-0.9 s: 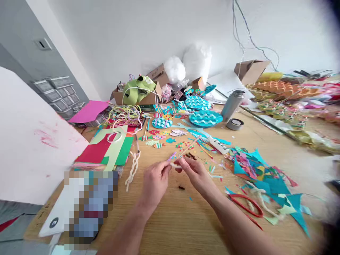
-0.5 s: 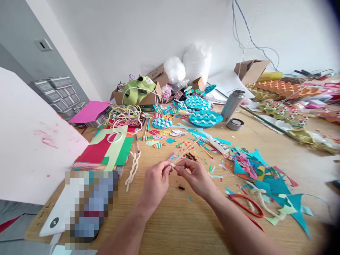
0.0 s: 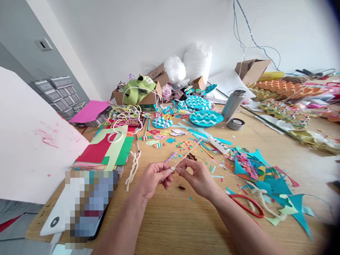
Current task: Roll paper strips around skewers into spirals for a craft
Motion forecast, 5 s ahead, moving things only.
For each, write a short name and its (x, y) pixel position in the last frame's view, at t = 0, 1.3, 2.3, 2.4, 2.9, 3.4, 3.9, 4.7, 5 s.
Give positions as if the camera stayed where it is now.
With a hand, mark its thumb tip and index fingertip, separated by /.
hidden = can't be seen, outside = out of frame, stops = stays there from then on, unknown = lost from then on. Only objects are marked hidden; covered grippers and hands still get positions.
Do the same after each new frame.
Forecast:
wooden skewer: (186, 154) (185, 154) (183, 159) (183, 158) (180, 152) (185, 156) stops
cream pipe cleaner: (173, 169) (175, 165) (170, 177) (174, 171) (173, 165) stops
left hand: (175, 170)/(175, 174) (171, 167)/(175, 166) (177, 172)/(178, 177) (180, 174)/(180, 171) (172, 168)/(173, 168) (175, 169)/(177, 172) (177, 168)/(175, 166) (175, 166)/(172, 168) (175, 167)/(171, 169)
right hand: (177, 168)/(178, 174) (176, 165)/(176, 169) (177, 168)/(179, 173) (176, 167)/(180, 172) (179, 160)/(179, 171) (177, 166)/(178, 170) stops

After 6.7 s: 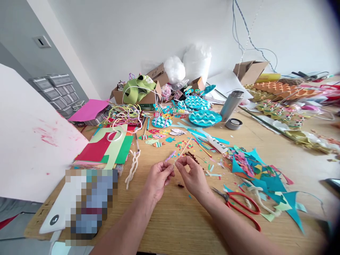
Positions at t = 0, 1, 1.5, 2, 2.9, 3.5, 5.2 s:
cream pipe cleaner: (174, 165) (175, 166) (175, 165) (175, 166) (175, 166) (176, 166) (165, 164)
left hand: (176, 166)/(173, 167) (180, 166)/(176, 169) (179, 165)/(176, 168) (178, 166)/(177, 168) (177, 166)/(175, 169) (178, 167)/(176, 170) (169, 161)/(174, 163)
right hand: (178, 162)/(177, 165) (176, 161)/(179, 172) stops

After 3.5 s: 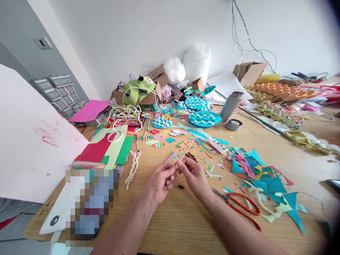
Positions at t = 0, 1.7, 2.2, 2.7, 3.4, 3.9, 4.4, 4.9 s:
wooden skewer: (185, 153) hidden (174, 198) (176, 206) stops
cream pipe cleaner: (176, 166) (165, 164) (152, 156) (161, 161) (172, 169) (176, 162) stops
left hand: (178, 167)/(176, 170) (169, 162)/(174, 163) (156, 154)/(154, 145) (166, 160)/(161, 145) (174, 167)/(176, 154) (172, 166)/(170, 165) (174, 168)/(171, 165) (173, 170)/(170, 169)

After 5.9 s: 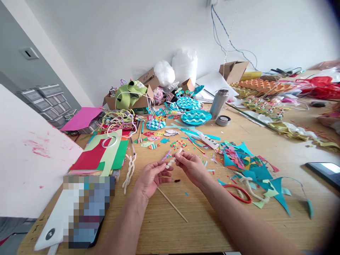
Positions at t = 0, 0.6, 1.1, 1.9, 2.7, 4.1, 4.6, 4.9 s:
cream pipe cleaner: (172, 160) (173, 161) (174, 161) (168, 168) (167, 180) (163, 171) stops
brown pipe cleaner spiral: hidden hidden hidden hidden hidden (187, 158) (186, 152) (168, 162)
left hand: (167, 165)/(169, 164) (171, 169)/(168, 168) (170, 169)/(167, 170) (171, 168)/(168, 167) (174, 170)/(173, 169) (166, 164)/(166, 160) (164, 163)/(165, 160) (164, 162)/(164, 160)
right hand: (176, 155)/(176, 159) (176, 155)/(176, 160) (177, 154)/(177, 159) (175, 157)/(173, 159) (171, 163)/(173, 168) (189, 153)/(190, 156) (186, 150)/(186, 153) (169, 164)/(172, 168)

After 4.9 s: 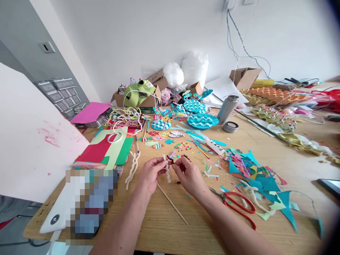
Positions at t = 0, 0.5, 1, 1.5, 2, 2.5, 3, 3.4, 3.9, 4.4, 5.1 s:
cream pipe cleaner: (167, 169) (168, 171) (168, 170) (167, 170) (167, 170) (165, 169) (169, 181) (171, 184) (172, 181) (170, 174) (166, 167)
brown pipe cleaner spiral: (173, 162) (173, 172) (173, 169) (172, 170) (172, 170) (192, 154) stops
left hand: (168, 162)/(168, 160) (169, 163)/(169, 160) (169, 163)/(169, 160) (169, 163)/(170, 161) (169, 163)/(169, 159) (168, 162)/(168, 159) (177, 170)/(179, 169) (181, 175)/(181, 177) (178, 171)/(178, 170) (174, 166)/(173, 165) (168, 160)/(165, 161)
right hand: (174, 165)/(176, 169) (169, 169)/(172, 168) (171, 165)/(171, 168) (172, 164)/(171, 173) (172, 165)/(171, 174) (191, 153)/(189, 157) (175, 165)/(175, 169) (175, 169)/(179, 173) (176, 164)/(178, 169) (179, 159)/(175, 165) (170, 179)/(172, 183)

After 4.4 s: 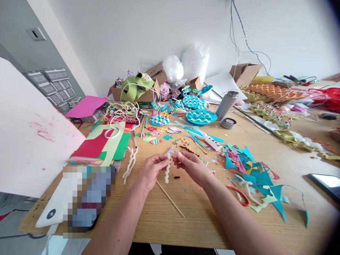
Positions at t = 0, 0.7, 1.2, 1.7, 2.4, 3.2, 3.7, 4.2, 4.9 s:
wooden skewer: (169, 198) (169, 198) (169, 198) (161, 195) (165, 175) (137, 190) (147, 180) (172, 167) (173, 167)
cream pipe cleaner: (168, 169) (164, 163) (189, 153) (187, 150) stops
purple pipe cleaner: (167, 152) (167, 152) (167, 152) (167, 152) (167, 152) (179, 166) (188, 175) (190, 174) (191, 175)
left hand: (172, 161)/(171, 160) (166, 156)/(163, 157) (146, 145)/(145, 144) (151, 148)/(149, 148) (166, 156)/(165, 163) (155, 152)/(159, 159) (160, 154)/(170, 153) (169, 160)/(172, 153) (171, 162)/(173, 153)
right hand: (177, 155)/(173, 160) (168, 174)/(170, 178) (189, 152)/(190, 157) (158, 187)/(161, 186) (168, 162)/(168, 169) (161, 147)/(159, 149) (174, 155)/(175, 158) (178, 155)/(177, 159) (177, 155)/(177, 160)

